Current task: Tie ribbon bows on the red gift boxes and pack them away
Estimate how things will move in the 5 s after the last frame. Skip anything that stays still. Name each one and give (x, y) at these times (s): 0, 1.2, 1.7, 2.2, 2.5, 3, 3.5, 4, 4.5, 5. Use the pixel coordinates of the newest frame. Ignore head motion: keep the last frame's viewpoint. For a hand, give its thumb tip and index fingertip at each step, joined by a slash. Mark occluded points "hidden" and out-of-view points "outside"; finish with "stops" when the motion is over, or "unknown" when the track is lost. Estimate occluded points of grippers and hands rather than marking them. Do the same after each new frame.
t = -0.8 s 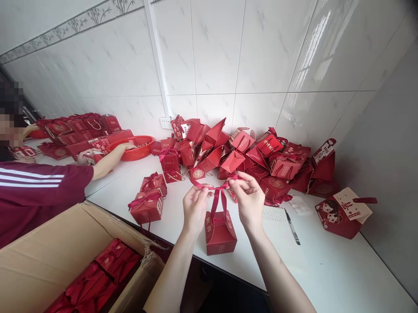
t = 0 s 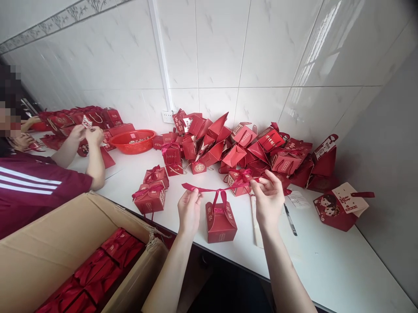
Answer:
left hand: (198, 189)/(196, 192) (186, 216)/(184, 219) (208, 212)/(207, 218) (210, 212)/(204, 224) (208, 214)/(205, 226) (207, 215)/(202, 228) (207, 215)/(204, 226) (208, 216)/(203, 225) (206, 215)/(202, 223) (208, 216)/(210, 216)
right hand: (253, 180)/(265, 172) (270, 208)/(280, 203) (230, 208)/(232, 213) (232, 215)/(239, 221) (234, 215)/(241, 221) (234, 216)/(241, 221) (236, 213)/(238, 222) (234, 216)/(238, 222) (237, 211)/(238, 219) (221, 208)/(216, 208)

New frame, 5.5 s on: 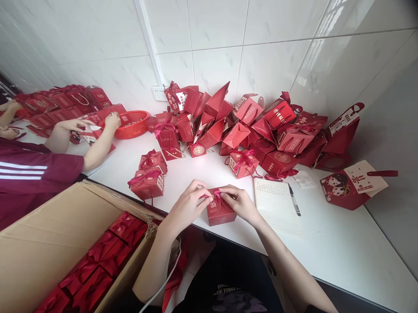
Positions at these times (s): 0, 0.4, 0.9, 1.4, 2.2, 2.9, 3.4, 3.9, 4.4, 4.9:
left hand: (210, 197)/(212, 201) (217, 188)/(221, 193) (218, 186)/(219, 187) (215, 199)/(218, 201) (217, 193)/(220, 202) (214, 192)/(219, 203) (208, 194)/(212, 203) (212, 200)/(214, 203) (212, 203)/(214, 203) (210, 201)/(214, 207)
right hand: (220, 193)/(215, 194) (219, 194)/(217, 194) (218, 195)/(224, 188) (220, 194)/(225, 190) (224, 194)/(223, 197) (225, 200)/(222, 201) (235, 199)/(231, 202) (232, 199)/(236, 211) (226, 202)/(232, 208) (226, 202)/(233, 207)

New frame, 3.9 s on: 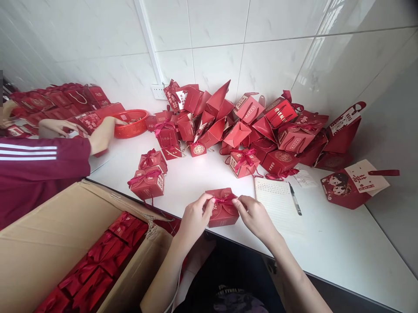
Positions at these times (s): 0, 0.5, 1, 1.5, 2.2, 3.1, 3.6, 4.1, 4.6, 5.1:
left hand: (213, 200)/(215, 203) (213, 203)/(215, 202) (211, 201)/(216, 207) (211, 204)/(208, 209) (212, 209)/(223, 206) (221, 205)/(225, 205) stops
right hand: (233, 199)/(238, 210) (227, 201)/(234, 208) (228, 201)/(235, 207) (234, 190)/(238, 194) (216, 193)/(219, 196) (225, 185)/(230, 185) (212, 179)/(216, 183) (203, 188)/(209, 188) (227, 181)/(235, 193) (217, 177)/(225, 185)

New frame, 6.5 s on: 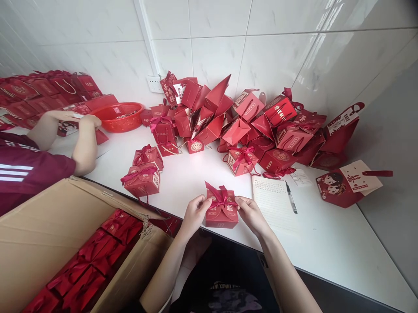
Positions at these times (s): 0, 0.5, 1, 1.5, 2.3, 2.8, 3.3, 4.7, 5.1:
left hand: (211, 198)/(201, 209) (209, 198)/(202, 209) (221, 201)/(224, 201) (220, 202)/(229, 201) (219, 201)/(225, 200) (219, 202)/(220, 204) (218, 201)/(219, 204) (209, 201)/(203, 212) (214, 207)/(207, 208)
right hand: (236, 196)/(240, 210) (239, 195)/(239, 209) (232, 200)/(238, 210) (233, 202)/(230, 201) (230, 197)/(228, 196) (228, 203)/(228, 201) (228, 193)/(226, 190) (236, 202)/(244, 213) (242, 196)/(242, 206)

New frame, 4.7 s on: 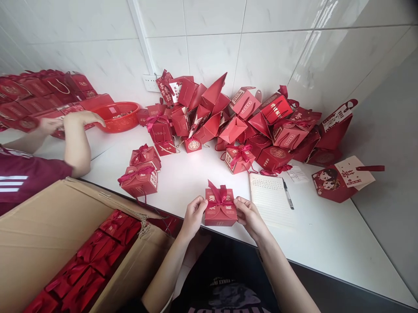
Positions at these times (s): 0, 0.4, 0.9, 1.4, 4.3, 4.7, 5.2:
left hand: (207, 200)/(201, 210) (211, 205)/(205, 206) (196, 192)/(196, 190) (202, 201)/(211, 198) (219, 202)/(220, 201) (219, 198)/(219, 200) (219, 199)/(219, 200)
right hand: (233, 199)/(241, 210) (239, 194)/(239, 203) (247, 204)/(240, 212) (219, 221)/(228, 236) unknown

